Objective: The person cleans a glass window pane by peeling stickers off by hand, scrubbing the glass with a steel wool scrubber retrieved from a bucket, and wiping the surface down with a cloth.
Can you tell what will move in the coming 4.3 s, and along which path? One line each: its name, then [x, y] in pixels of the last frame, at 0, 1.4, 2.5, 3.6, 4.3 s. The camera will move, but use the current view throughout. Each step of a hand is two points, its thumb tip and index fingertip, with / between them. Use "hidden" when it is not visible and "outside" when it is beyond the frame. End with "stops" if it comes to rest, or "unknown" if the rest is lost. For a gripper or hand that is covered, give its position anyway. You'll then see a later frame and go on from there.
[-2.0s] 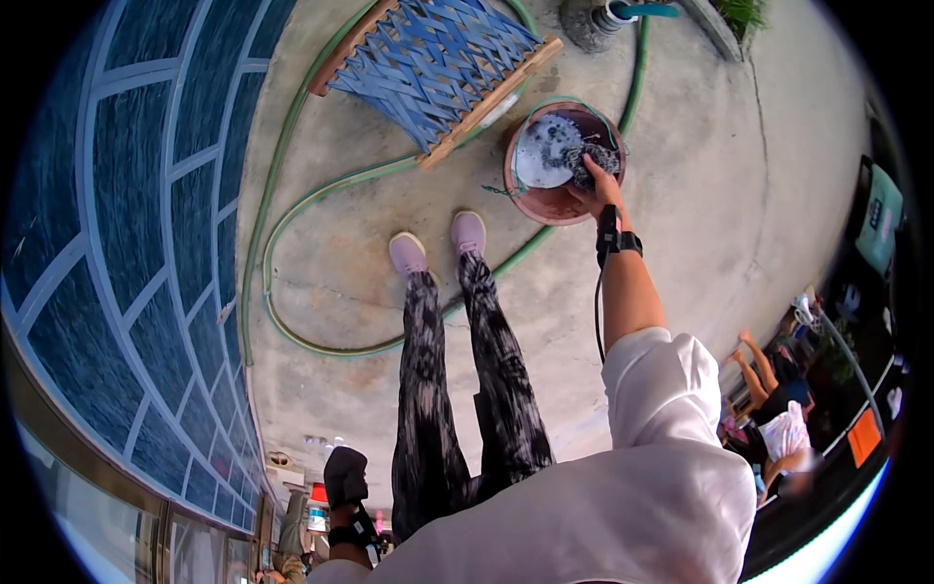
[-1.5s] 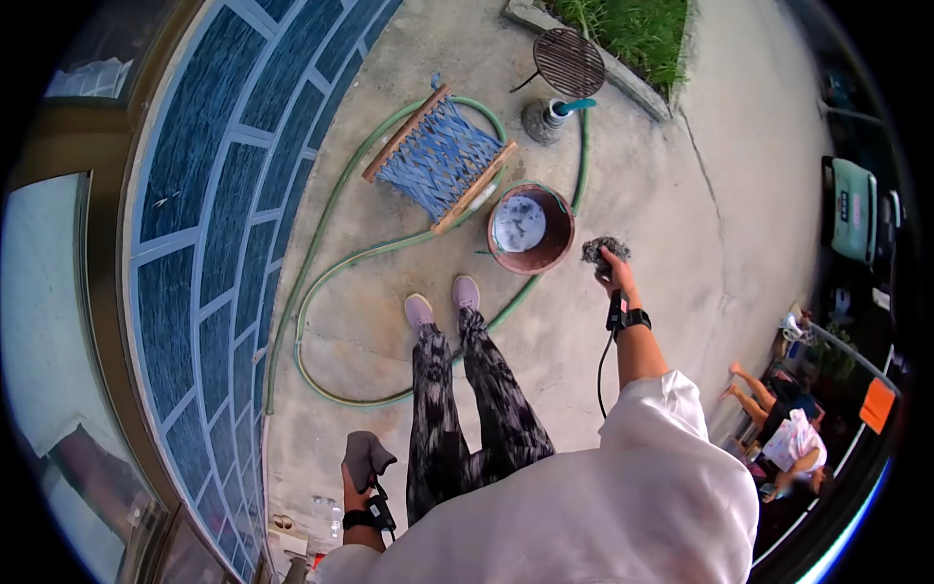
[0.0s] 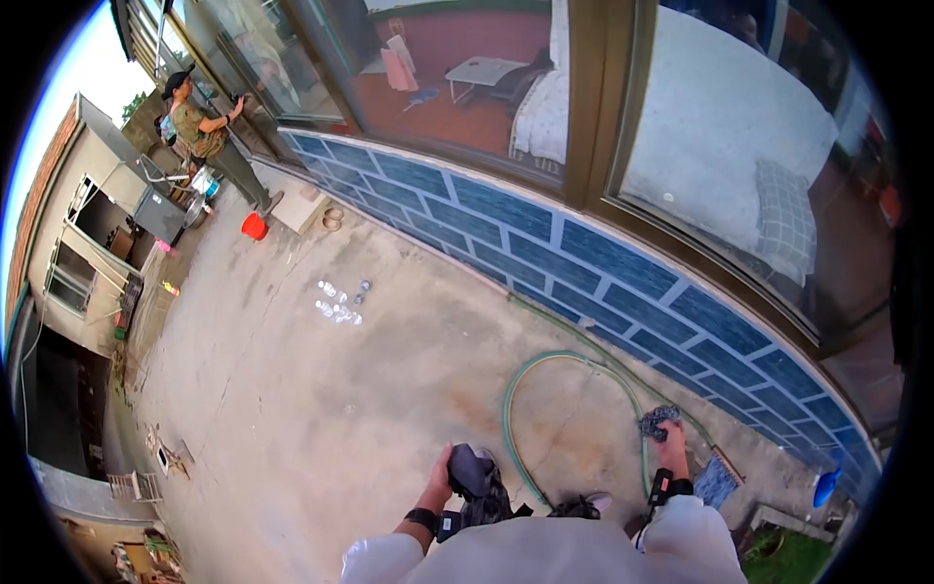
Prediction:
steel wool scrubber: [658, 422] [316, 114] outside outside outside
grey cloth: [470, 470] [303, 212] [279, 79] [251, 61] [254, 64]
left hand: [452, 447]/[462, 451] [304, 196]/[306, 196] [271, 77]/[274, 77] [254, 56]/[251, 56] [254, 58]/[253, 58]
right hand: [662, 425]/[667, 416] [313, 113]/[320, 104] outside outside outside

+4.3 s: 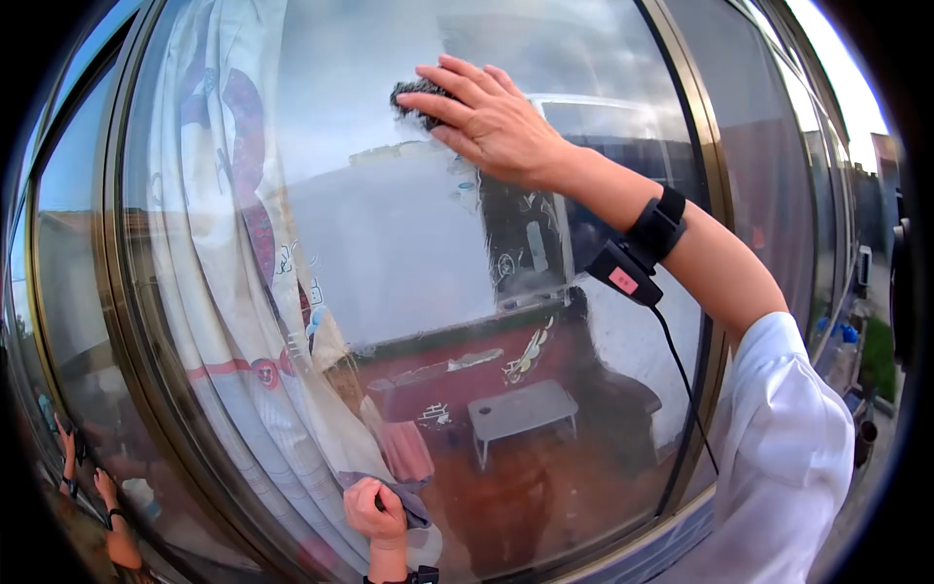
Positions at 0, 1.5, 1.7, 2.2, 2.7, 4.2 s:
steel wool scrubber: [420, 102] [468, 334] [482, 73] [524, 400] [526, 334] [453, 67]
grey cloth: [407, 507] [347, 521] [355, 518] [371, 515] [388, 512] [412, 533]
left hand: [382, 483]/[375, 484] [343, 486]/[339, 487] [344, 486]/[340, 484] [363, 487]/[362, 484] [391, 485]/[392, 480] [426, 514]/[431, 508]
right hand: [437, 130]/[409, 101] [503, 372]/[460, 370] [497, 103]/[470, 72] [558, 421]/[522, 432] [546, 322]/[517, 333] [471, 78]/[461, 38]

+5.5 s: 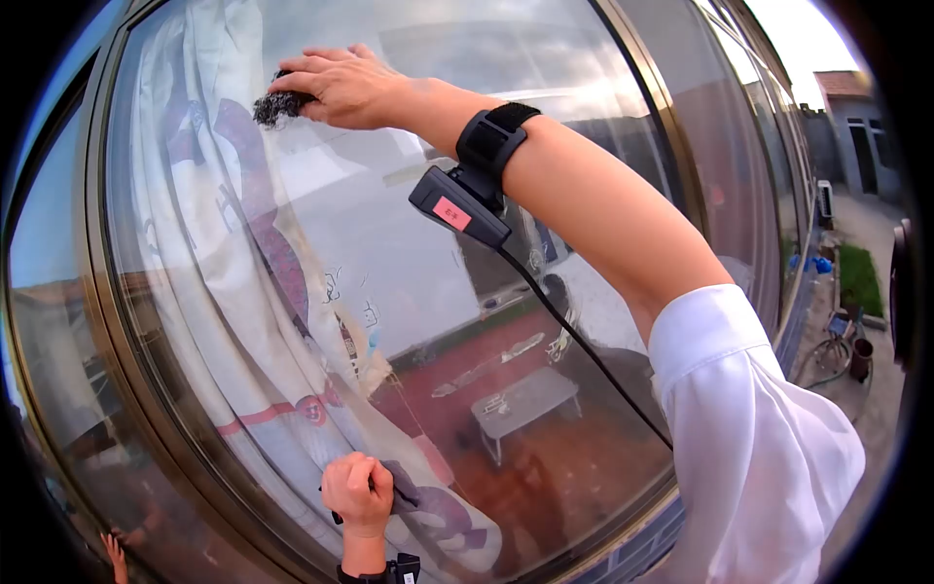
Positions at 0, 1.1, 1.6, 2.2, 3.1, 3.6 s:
steel wool scrubber: [282, 102] [567, 273] [610, 256] [619, 247] [385, 325] [563, 278]
grey cloth: [388, 491] [482, 364] [538, 102] [414, 131] [529, 484] [495, 449]
left hand: [371, 456]/[367, 460] [445, 308]/[462, 292] [538, 56]/[522, 32] [417, 62]/[419, 43] [501, 412]/[506, 412] [431, 387]/[440, 396]
right hand: [299, 111]/[272, 91] [591, 304]/[567, 295] [624, 282]/[610, 259] [632, 272]/[616, 251] [400, 347]/[370, 305] [587, 298]/[563, 272]

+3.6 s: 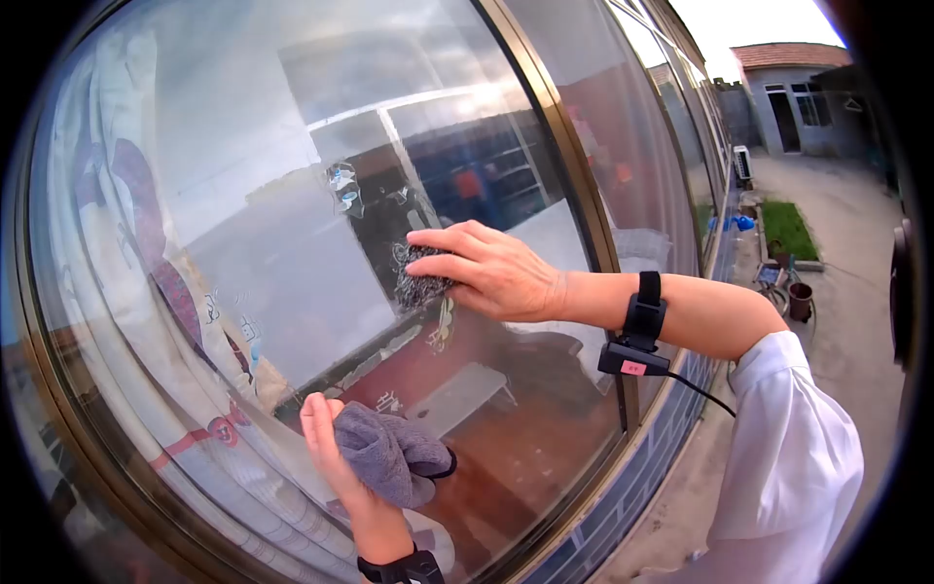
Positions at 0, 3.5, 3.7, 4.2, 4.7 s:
steel wool scrubber: [425, 274] hidden [484, 452] [613, 438] [600, 471]
grey cloth: [391, 453] [407, 544] [329, 499] [530, 388] [459, 531]
left hand: [318, 399]/[327, 407] [388, 523]/[386, 521] [288, 478]/[277, 481] [578, 356]/[578, 352] [513, 532]/[529, 508]
right hand: [455, 291]/[420, 269] [432, 287]/[415, 252] [502, 462]/[477, 469] [614, 443]/[614, 424] [600, 473]/[602, 460]

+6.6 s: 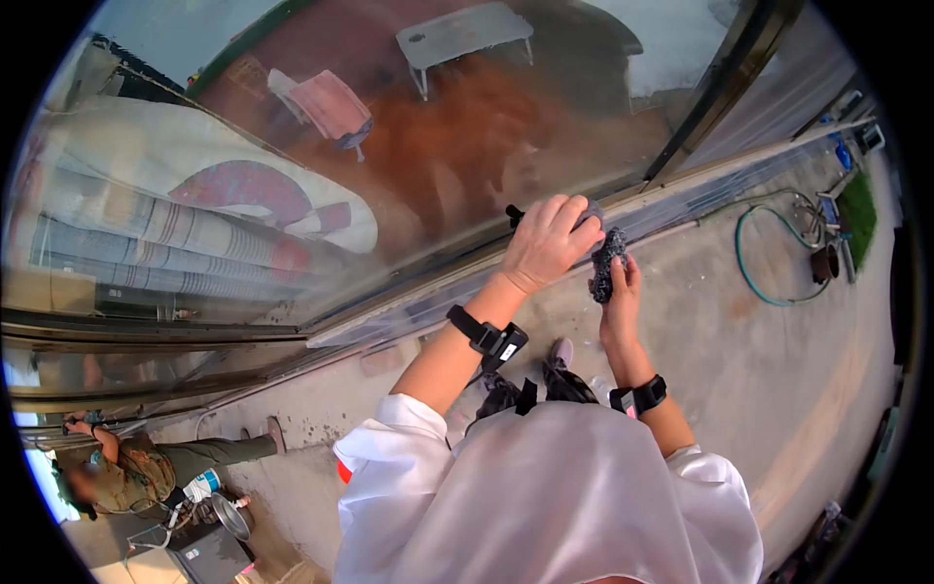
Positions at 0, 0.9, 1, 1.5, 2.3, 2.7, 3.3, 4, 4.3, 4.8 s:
steel wool scrubber: [607, 264] [615, 261] [610, 258] [653, 172] hidden [162, 114] [423, 142] [455, 266] [426, 297] [418, 297]
grey cloth: [572, 222] hidden hidden [137, 30] [329, 226] [321, 233] [399, 311] [436, 339] [418, 352] [409, 353]
right hand: [616, 259]/[619, 252] [626, 257]/[622, 249] [623, 254]/[620, 246] [662, 173]/[660, 159] unknown

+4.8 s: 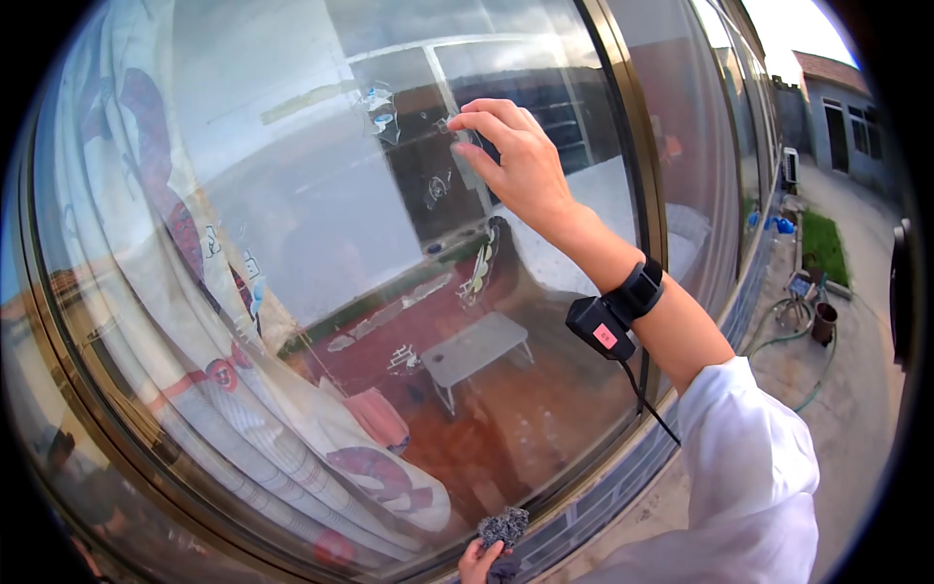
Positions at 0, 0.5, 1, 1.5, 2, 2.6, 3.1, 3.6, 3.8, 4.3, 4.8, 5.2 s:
steel wool scrubber: [504, 529] [512, 527] [533, 524] [528, 540] [497, 568] [504, 556] [497, 551] [505, 551] [505, 550] stops
grey cloth: [502, 566] [509, 577] [524, 574] outside outside outside outside outside stops
left hand: [501, 543]/[497, 536] [506, 543]/[502, 539] [527, 541]/[523, 537] [524, 554]/[521, 551] [491, 576]/[487, 577] [496, 570]/[492, 566] [495, 568]/[492, 563] [501, 566]/[499, 562] stops
right hand: [472, 145]/[463, 125] [529, 243]/[542, 236] [643, 302]/[666, 305] [605, 336]/[597, 298] [515, 257]/[502, 231] [500, 284]/[498, 239] [490, 292]/[497, 246] [482, 302]/[487, 250] [490, 290]/[496, 238] [485, 301]/[492, 243] [488, 299]/[490, 238] [491, 287]/[488, 241]

